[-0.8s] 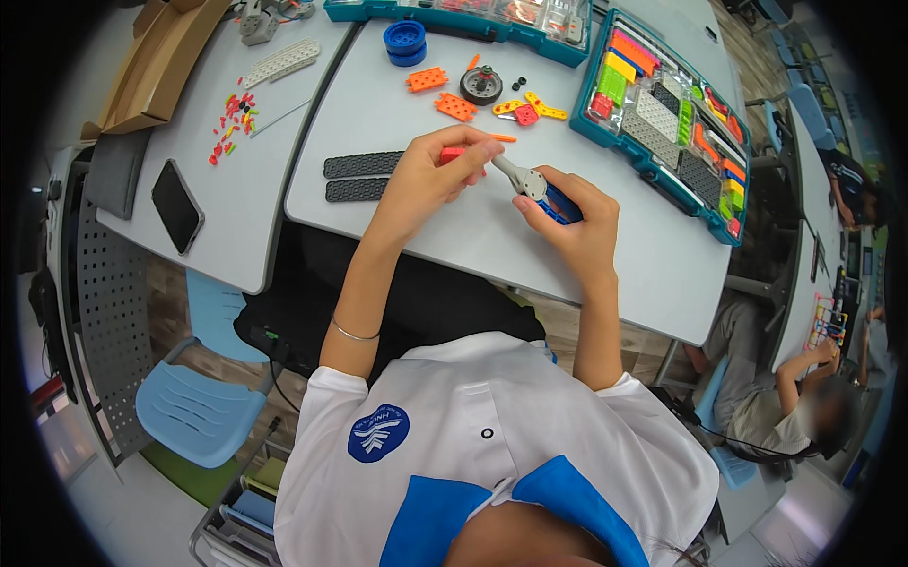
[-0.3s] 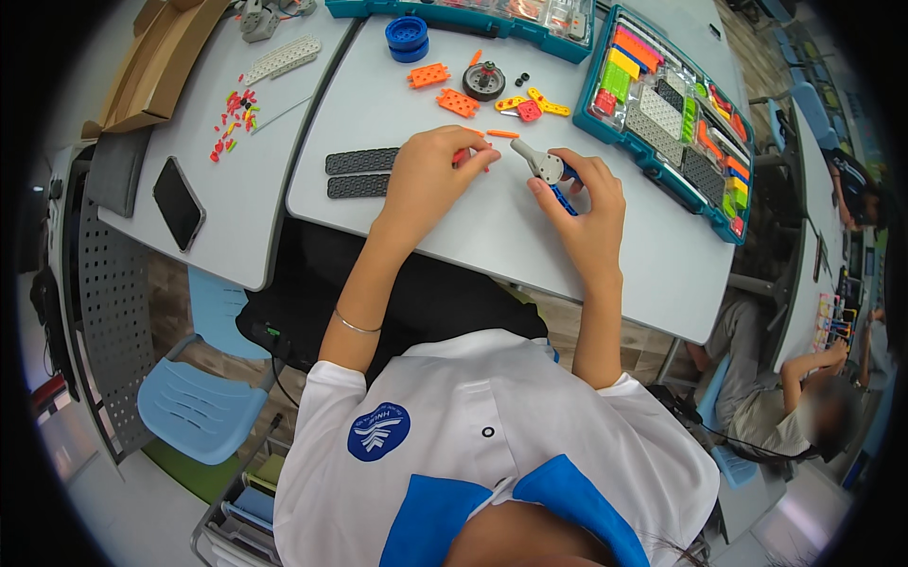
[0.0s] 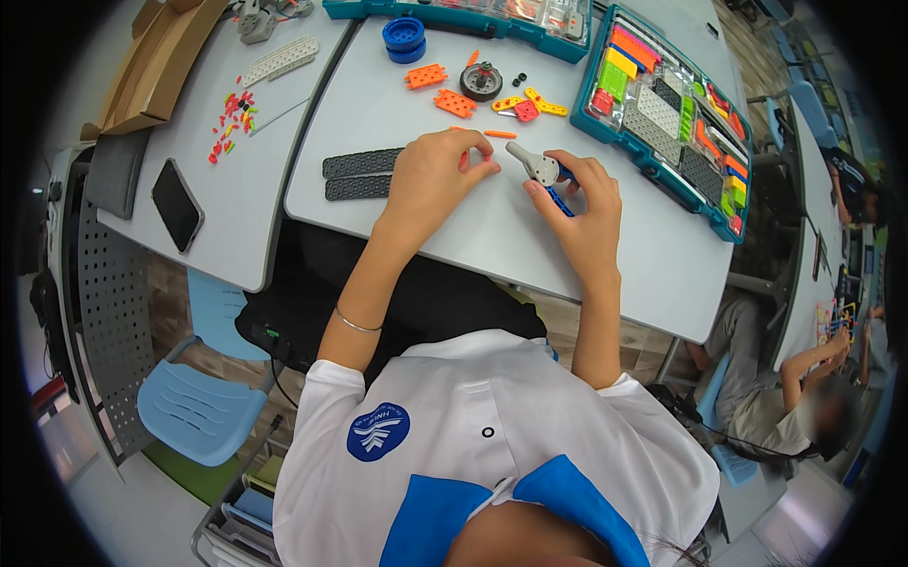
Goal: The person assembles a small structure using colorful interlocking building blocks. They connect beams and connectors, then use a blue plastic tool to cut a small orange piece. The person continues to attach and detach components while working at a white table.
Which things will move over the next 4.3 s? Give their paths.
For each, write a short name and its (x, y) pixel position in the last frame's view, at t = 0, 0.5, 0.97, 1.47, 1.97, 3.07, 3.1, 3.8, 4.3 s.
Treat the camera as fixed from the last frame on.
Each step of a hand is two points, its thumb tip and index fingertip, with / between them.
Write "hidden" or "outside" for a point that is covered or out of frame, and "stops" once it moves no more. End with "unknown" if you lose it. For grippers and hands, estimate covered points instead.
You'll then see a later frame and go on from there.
blue-handled grey pliers: (543, 170) (550, 170) (577, 170) (562, 167) (562, 172) (566, 189) stops
red square connector block: (465, 153) (477, 145) (498, 171) (496, 177) (495, 182) (490, 189) (487, 186) (492, 185) (370, 151)
left hand: (492, 169)/(481, 152) (490, 151)/(506, 126) (501, 183)/(510, 150) (508, 202)/(510, 178) (498, 202)/(502, 182) (490, 198)/(492, 172) (483, 191)/(488, 176) (487, 196)/(490, 173) (365, 150)/(371, 133)
right hand: (525, 189)/(550, 161) (537, 186)/(547, 160) (572, 171)/(554, 160) (544, 177)/(562, 156) (547, 180)/(563, 156) (505, 192)/(500, 178) (504, 193)/(500, 178) (495, 197)/(498, 201) (546, 193)/(547, 224)

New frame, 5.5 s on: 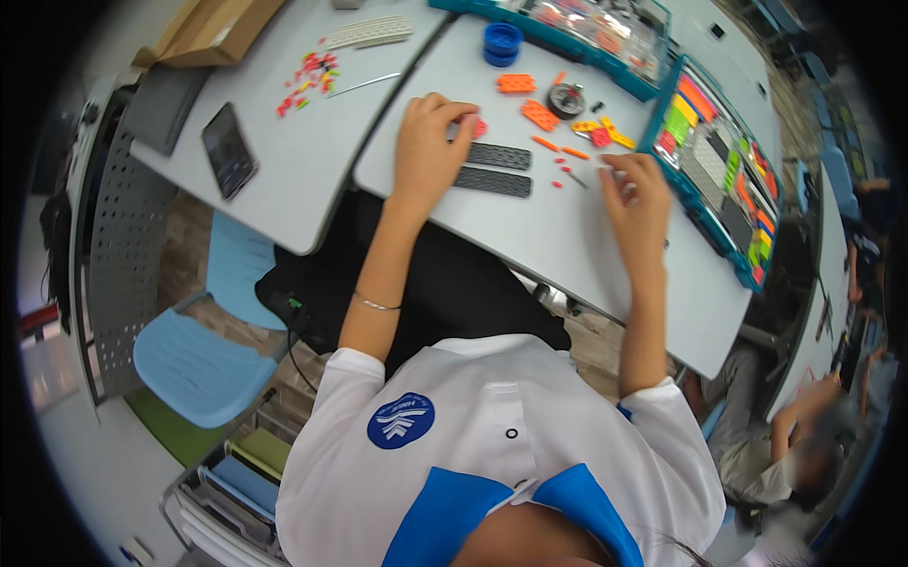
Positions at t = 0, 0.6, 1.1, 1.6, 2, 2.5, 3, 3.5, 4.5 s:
blue-handled grey pliers: (641, 218) (641, 218) (641, 218) (641, 218) (641, 218) (641, 218) (641, 218) (645, 199) (621, 197)
red square connector block: (600, 137) (600, 137) (586, 139) (456, 115) (467, 122) (440, 94) (496, 114) (532, 120) (558, 147)
dark grey perforated strip: (490, 155) (490, 155) (490, 155) (490, 155) (490, 155) (482, 146) (448, 149) stops
dark grey perforated strip: (485, 180) (485, 180) (485, 180) (485, 180) (485, 180) (499, 178) (545, 181) stops
left hand: (471, 119)/(473, 109) (465, 107)/(471, 95) (588, 146)/(588, 121) (472, 125)/(461, 103) (477, 129)/(461, 112) (441, 94)/(449, 95) (486, 108)/(505, 109) (520, 117)/(540, 112) (557, 154)/(563, 138)
right hand: (602, 174)/(604, 158) (610, 147)/(612, 130) (627, 148)/(633, 134) (620, 144)/(627, 140) (615, 147)/(622, 141) (611, 149)/(618, 141) (601, 159)/(608, 151) (613, 233)/(634, 195) (586, 226)/(589, 172)

